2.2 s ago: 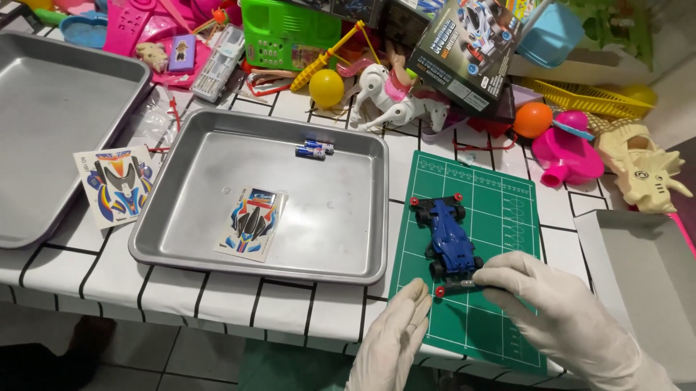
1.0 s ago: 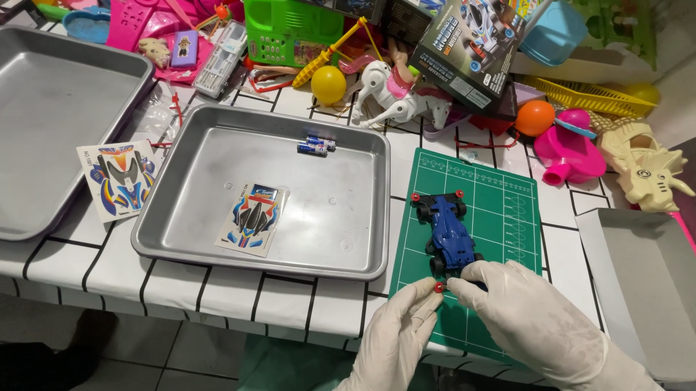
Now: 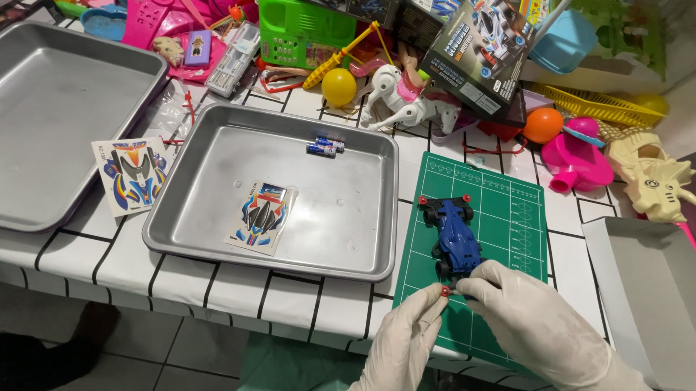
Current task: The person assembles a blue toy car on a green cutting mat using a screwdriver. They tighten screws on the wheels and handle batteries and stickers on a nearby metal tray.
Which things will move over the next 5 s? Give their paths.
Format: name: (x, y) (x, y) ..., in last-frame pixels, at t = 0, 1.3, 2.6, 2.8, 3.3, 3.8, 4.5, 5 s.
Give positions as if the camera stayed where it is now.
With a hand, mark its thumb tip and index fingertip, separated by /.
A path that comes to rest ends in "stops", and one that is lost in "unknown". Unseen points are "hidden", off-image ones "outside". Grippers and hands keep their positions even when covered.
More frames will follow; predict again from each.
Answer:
small blue-handled screwdriver: (478, 292) (540, 304) (533, 294) (532, 294) (534, 295) (537, 296) (535, 272) (513, 280)
left hand: (423, 284)/(440, 283) (471, 277)/(473, 268) (463, 285)/(468, 287) (463, 297)/(473, 290) (462, 297)/(474, 291) (461, 275)/(469, 280) (441, 286)/(443, 284) (444, 283)/(457, 280)
right hand: (473, 298)/(461, 282) (535, 311)/(526, 290) (527, 301)/(520, 282) (527, 303)/(521, 282) (530, 304)/(523, 283) (532, 305)/(524, 284) (528, 280)/(539, 236) (510, 286)/(516, 248)

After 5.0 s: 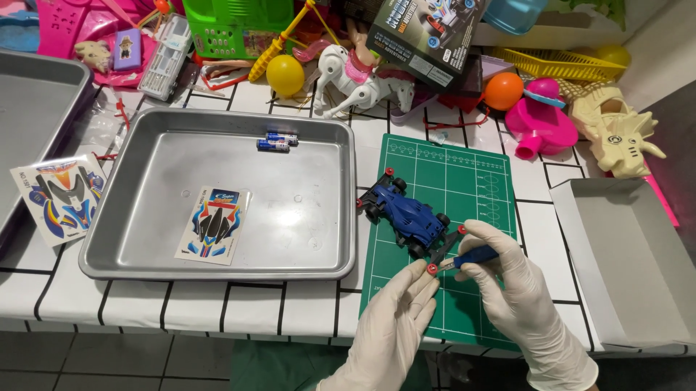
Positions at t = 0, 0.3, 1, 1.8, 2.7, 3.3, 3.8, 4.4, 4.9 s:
small blue-handled screwdriver: (470, 257) (467, 254) (459, 259) (465, 271) stops
right hand: (468, 264)/(469, 225) (466, 262)/(468, 223) (456, 264)/(450, 231) (465, 273)/(451, 274) (443, 282)/(460, 271) (452, 279)/(453, 265) (449, 272)/(463, 277) (443, 279)/(448, 269) (450, 279)/(454, 272)

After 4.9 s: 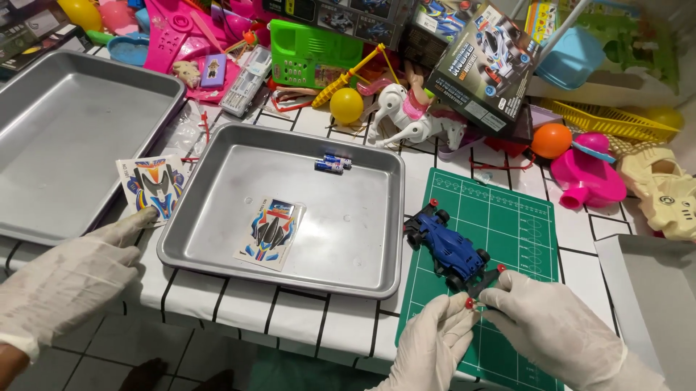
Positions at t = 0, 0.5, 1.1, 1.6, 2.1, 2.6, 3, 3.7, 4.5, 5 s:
right hand: (485, 314)/(490, 308) (484, 314)/(478, 289) (480, 309)/(486, 308) (487, 314)/(478, 294) (480, 312)/(484, 304) (478, 310)/(487, 303) (480, 306)/(494, 317) (475, 313)/(476, 301) (480, 306)/(494, 312) (479, 301)/(492, 309)

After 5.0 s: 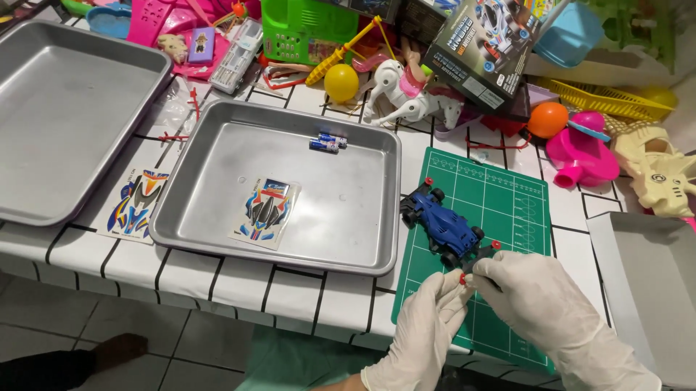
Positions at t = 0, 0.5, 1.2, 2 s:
small blue-handled screwdriver: (493, 283) (516, 282) (519, 281) (510, 283)
left hand: (435, 277)/(455, 273) (441, 270)/(456, 265) (445, 287)/(447, 273) (464, 271)/(457, 272)
right hand: (474, 278)/(486, 286) (492, 284)/(494, 277) (500, 287)/(499, 274) (488, 249)/(486, 238)

